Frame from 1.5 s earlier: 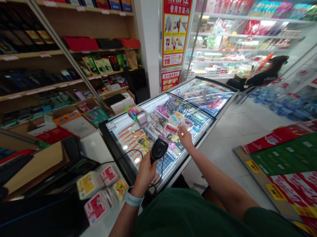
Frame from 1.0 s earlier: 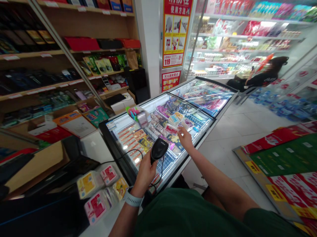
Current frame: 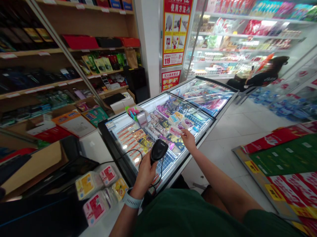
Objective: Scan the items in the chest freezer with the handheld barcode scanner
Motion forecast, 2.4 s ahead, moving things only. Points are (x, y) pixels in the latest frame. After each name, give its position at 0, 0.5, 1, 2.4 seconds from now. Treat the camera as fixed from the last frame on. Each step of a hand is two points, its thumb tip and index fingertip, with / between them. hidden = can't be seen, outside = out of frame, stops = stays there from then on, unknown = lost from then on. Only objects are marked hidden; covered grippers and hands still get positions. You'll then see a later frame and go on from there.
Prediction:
clear box with red label: (176, 132) (182, 127) stops
right hand: (181, 134)/(181, 131) (186, 130)/(184, 127) (184, 134)/(182, 132) (183, 138)/(181, 134)

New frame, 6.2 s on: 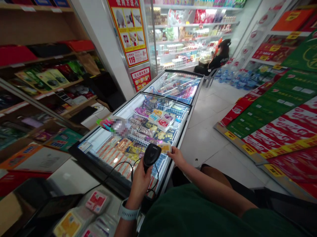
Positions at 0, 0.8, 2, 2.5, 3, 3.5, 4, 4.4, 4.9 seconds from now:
black handheld barcode scanner: (151, 155) (153, 154) (154, 155) (155, 154) (155, 154) (151, 154) (145, 153) (144, 153) (142, 154)
clear box with yellow label: (165, 148) (174, 146) (172, 136) (171, 132) (169, 130) (167, 131) (163, 124) (164, 117) (163, 116)
left hand: (151, 165)/(147, 155) (152, 165)/(150, 155) (152, 166)/(150, 153) (153, 165)/(150, 153) (153, 165)/(151, 154) (151, 164)/(148, 154) (145, 163)/(142, 152) (143, 164)/(139, 154) (142, 164)/(139, 154)
right hand: (167, 152)/(168, 150) (176, 140)/(177, 141) (176, 137)/(177, 134) (175, 131)/(174, 130) (174, 130)/(172, 128) (173, 130)/(171, 128) (172, 126)/(170, 124) (171, 121)/(169, 118) (170, 120)/(169, 119)

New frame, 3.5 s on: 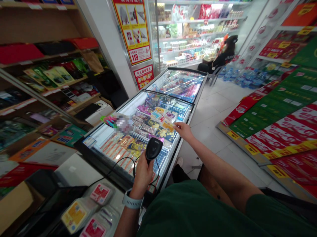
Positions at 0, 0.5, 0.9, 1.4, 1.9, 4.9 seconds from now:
black handheld barcode scanner: (153, 149) (147, 148) (146, 149) (144, 149) (147, 148) (144, 155)
clear box with yellow label: (169, 126) (167, 121) (170, 115) stops
clear box with red label: (101, 194) (101, 194) (101, 194) (101, 194) (101, 194) (138, 155)
left hand: (152, 159)/(150, 150) (147, 158)/(144, 148) (145, 159)/(142, 149) (144, 159)/(141, 149) (146, 158)/(143, 148) (143, 166)/(139, 154)
right hand: (174, 127)/(173, 125) (173, 123)/(172, 121) (173, 118)/(172, 116) (172, 118)/(171, 116) (173, 120)/(171, 117) (140, 160)/(138, 160)

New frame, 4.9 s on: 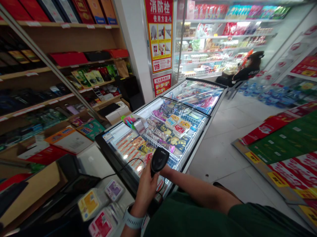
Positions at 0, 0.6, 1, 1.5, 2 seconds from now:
clear box with red label: (149, 159) (173, 152) (173, 153) (175, 153) (176, 153)
right hand: (152, 164)/(150, 163) (172, 156)/(171, 152) (177, 155)/(175, 150) (178, 156)/(177, 147) (179, 156)/(177, 150)

